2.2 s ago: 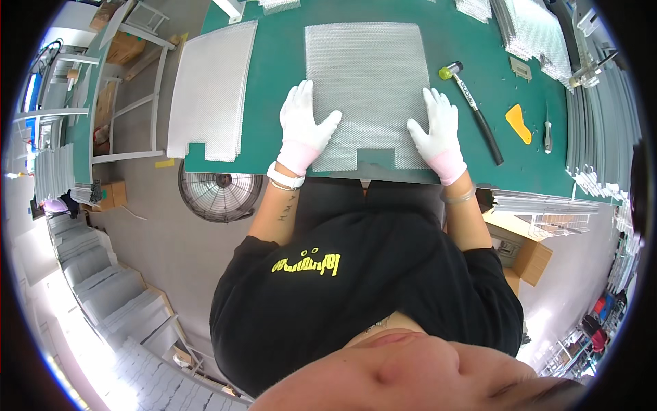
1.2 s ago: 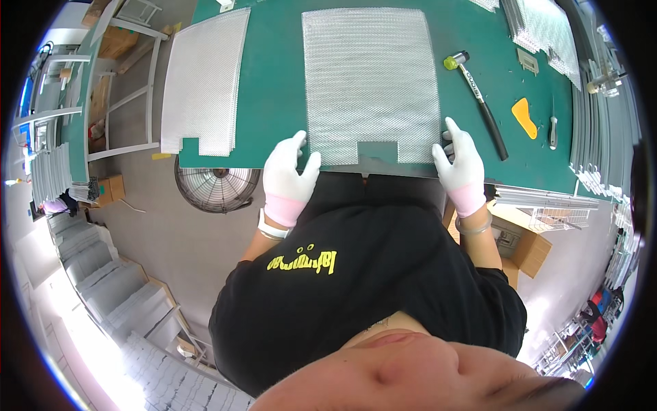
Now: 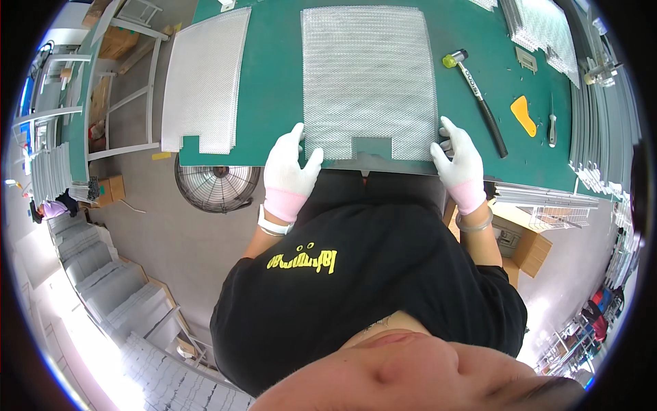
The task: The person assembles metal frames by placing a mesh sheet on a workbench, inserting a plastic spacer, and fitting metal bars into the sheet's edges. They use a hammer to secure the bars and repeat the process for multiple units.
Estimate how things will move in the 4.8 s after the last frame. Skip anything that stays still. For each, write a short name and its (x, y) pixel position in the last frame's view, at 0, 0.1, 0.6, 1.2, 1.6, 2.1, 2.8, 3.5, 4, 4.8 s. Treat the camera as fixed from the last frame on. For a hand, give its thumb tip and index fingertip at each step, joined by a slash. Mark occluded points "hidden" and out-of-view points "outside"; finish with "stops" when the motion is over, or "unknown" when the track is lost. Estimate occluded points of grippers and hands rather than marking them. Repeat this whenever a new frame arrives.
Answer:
notched fine metal mesh sheet: hidden hidden hidden hidden hidden hidden hidden outside outside (362, 75)
left hand: (318, 153)/(299, 125) (316, 152)/(298, 124) (312, 148)/(294, 122) (316, 148)/(296, 122) (314, 149)/(293, 122) (316, 145)/(296, 117) (313, 134)/(290, 106) (326, 119)/(303, 89) (316, 116)/(294, 90) (267, 111)/(288, 87)
right hand: (436, 147)/(445, 119) (436, 146)/(444, 119) (432, 148)/(441, 122) (427, 151)/(436, 125) (434, 146)/(450, 119) (429, 144)/(443, 117) (422, 66)/(427, 37) outside outside (456, 75)/(469, 42)

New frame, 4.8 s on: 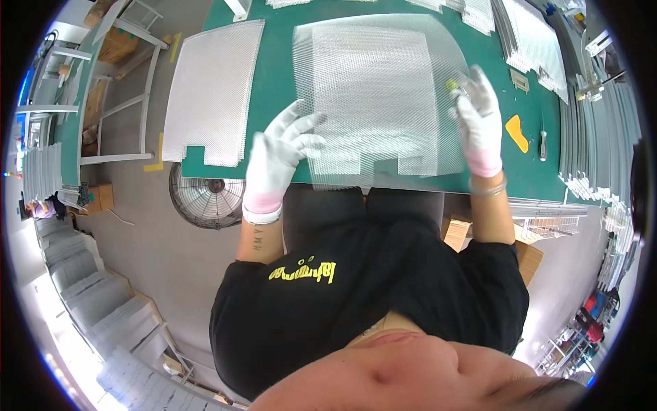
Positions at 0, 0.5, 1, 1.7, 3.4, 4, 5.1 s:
stack of notched metal mesh sheets: (374, 98) (374, 98) (372, 96) (387, 84) (387, 84) (387, 84) (380, 86)
notched fine metal mesh sheet: (378, 95) (378, 89) (375, 94) (387, 84) (387, 84) (387, 84) hidden
notched coarse metal mesh sheet: (536, 43) (536, 43) (536, 43) (534, 36) (465, 53) (388, 75) (373, 86)
left hand: (281, 125)/(299, 103) (331, 139)/(301, 101) (332, 140)/(303, 104) (332, 127)/(325, 90) (387, 133)/(393, 99) (341, 127)/(314, 89) (334, 121)/(323, 87)
right hand: (458, 96)/(469, 65) (419, 121)/(437, 92) (411, 125)/(426, 95) (502, 37)/(520, 38) (471, 127)/(475, 104) (440, 136)/(468, 97) (429, 118)/(437, 98)

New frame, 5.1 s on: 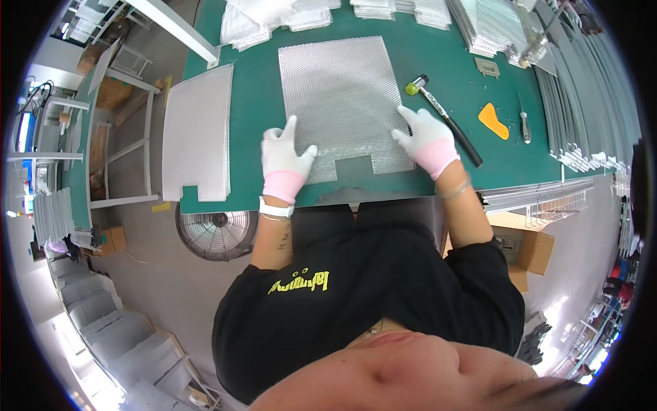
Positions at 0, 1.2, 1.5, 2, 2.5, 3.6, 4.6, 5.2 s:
stack of notched metal mesh sheets: (343, 106) (349, 135) (349, 134) (348, 134) (348, 134) (358, 156) (370, 132) (370, 132)
grey-green plastic spacer: (487, 67) (365, 216) (363, 212) (359, 210) (359, 213) (398, 214) hidden hidden
left hand: (310, 146)/(295, 116) (332, 196)/(345, 198) (335, 198)/(347, 197) (351, 203)/(357, 207) (348, 205)/(356, 203) (397, 196)/(405, 165) (386, 192)/(403, 168) (374, 189)/(397, 175)
right hand: (400, 127)/(406, 106) (371, 213)/(358, 207) (370, 206)/(358, 200) (368, 203)/(362, 204) (387, 196)/(377, 196) (412, 197)/(398, 197) (464, 191)/(463, 192) (496, 201)/(495, 204)

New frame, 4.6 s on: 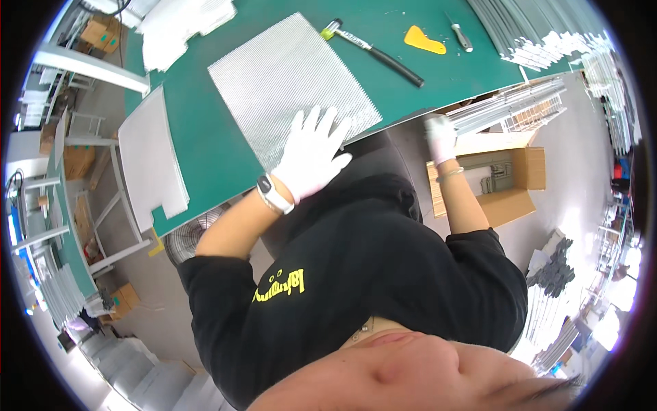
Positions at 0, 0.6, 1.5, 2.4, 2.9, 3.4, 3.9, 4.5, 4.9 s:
stack of notched metal mesh sheets: (293, 98) (293, 98) (293, 98) (293, 98) (277, 85) (281, 84) (305, 83) (292, 71) (276, 52)
grey-green plastic spacer: hidden hidden (305, 120) (305, 120) (305, 120) (313, 137) (290, 133) stops
bendable metal frame bar: hidden (504, 104) (393, 127) (361, 120) (359, 124) (378, 122) (381, 129) (408, 131) (390, 125)
left hand: (335, 147)/(344, 117) (321, 148)/(340, 126) (318, 142)/(349, 127) (270, 198)/(232, 186) (224, 82)/(206, 88) (339, 142)/(337, 130) (362, 127)/(373, 123) (352, 103)/(361, 94) (343, 67)/(353, 63)
right hand: (427, 126)/(427, 128) (468, 127)/(468, 130) (405, 159)/(382, 163) (325, 24)/(323, 29) (306, 45)/(317, 36) (344, 65)/(350, 68) (359, 102)/(363, 97) (405, 119)/(413, 90) (385, 94)/(375, 72)

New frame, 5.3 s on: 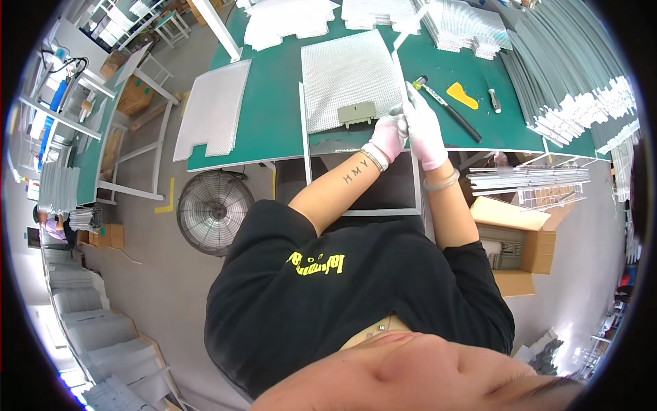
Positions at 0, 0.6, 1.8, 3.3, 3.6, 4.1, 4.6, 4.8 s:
stack of notched metal mesh sheets: (350, 79) (343, 69) (341, 76) outside outside outside outside outside
grey-green plastic spacer: (357, 113) (357, 113) (357, 113) (292, 48) (328, 19) (336, 37) (333, 46) (334, 45)
bendable metal frame bar: (411, 132) (424, 143) (410, 159) (382, 75) (398, 59) (401, 68) (409, 64) (408, 67)
left hand: (400, 113)/(409, 107) (383, 98)/(389, 98) (291, 103)/(297, 102) (211, 76)/(206, 61) (260, 32)/(258, 20) (278, 57)/(274, 45) (258, 33)/(260, 32) (257, 30)/(260, 28)
right hand: (403, 100)/(402, 85) (417, 119)/(415, 103) (392, 103)/(394, 102) (379, 39)/(395, 52) (403, 23)/(413, 26) (402, 40)/(406, 41) (415, 35)/(428, 47) (418, 31)/(424, 40)

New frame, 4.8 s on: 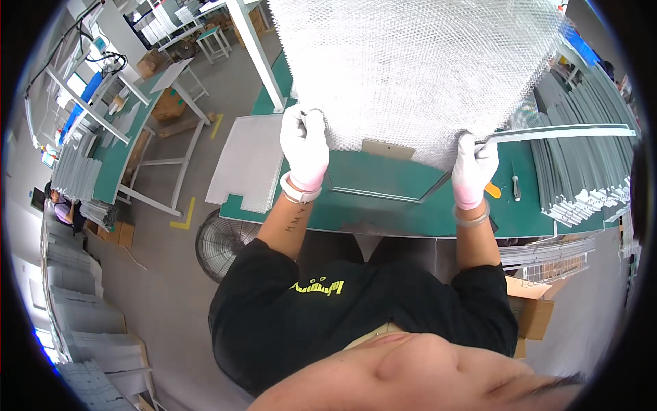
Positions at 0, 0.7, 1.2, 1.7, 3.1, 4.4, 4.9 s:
stack of notched metal mesh sheets: (404, 64) (392, 92) (389, 118) (384, 155) (381, 254) stops
grey-green plastic spacer: (388, 150) (382, 168) (379, 176) (378, 192) (375, 199) stops
bendable metal frame bar: (448, 177) (447, 173) (449, 168) (453, 173) (441, 220) stops
left hand: (312, 110)/(315, 108) (326, 146)/(329, 131) (323, 117)/(319, 115) (326, 166)/(325, 152) (336, 220)/(350, 207) (341, 254)/(364, 232) (341, 227)/(357, 208)
right hand: (462, 133)/(465, 142) (441, 154)/(444, 145) (458, 132)/(469, 152) (443, 169)/(444, 162) (461, 299)/(470, 270) (472, 291)/(467, 265) (467, 282)/(464, 259)

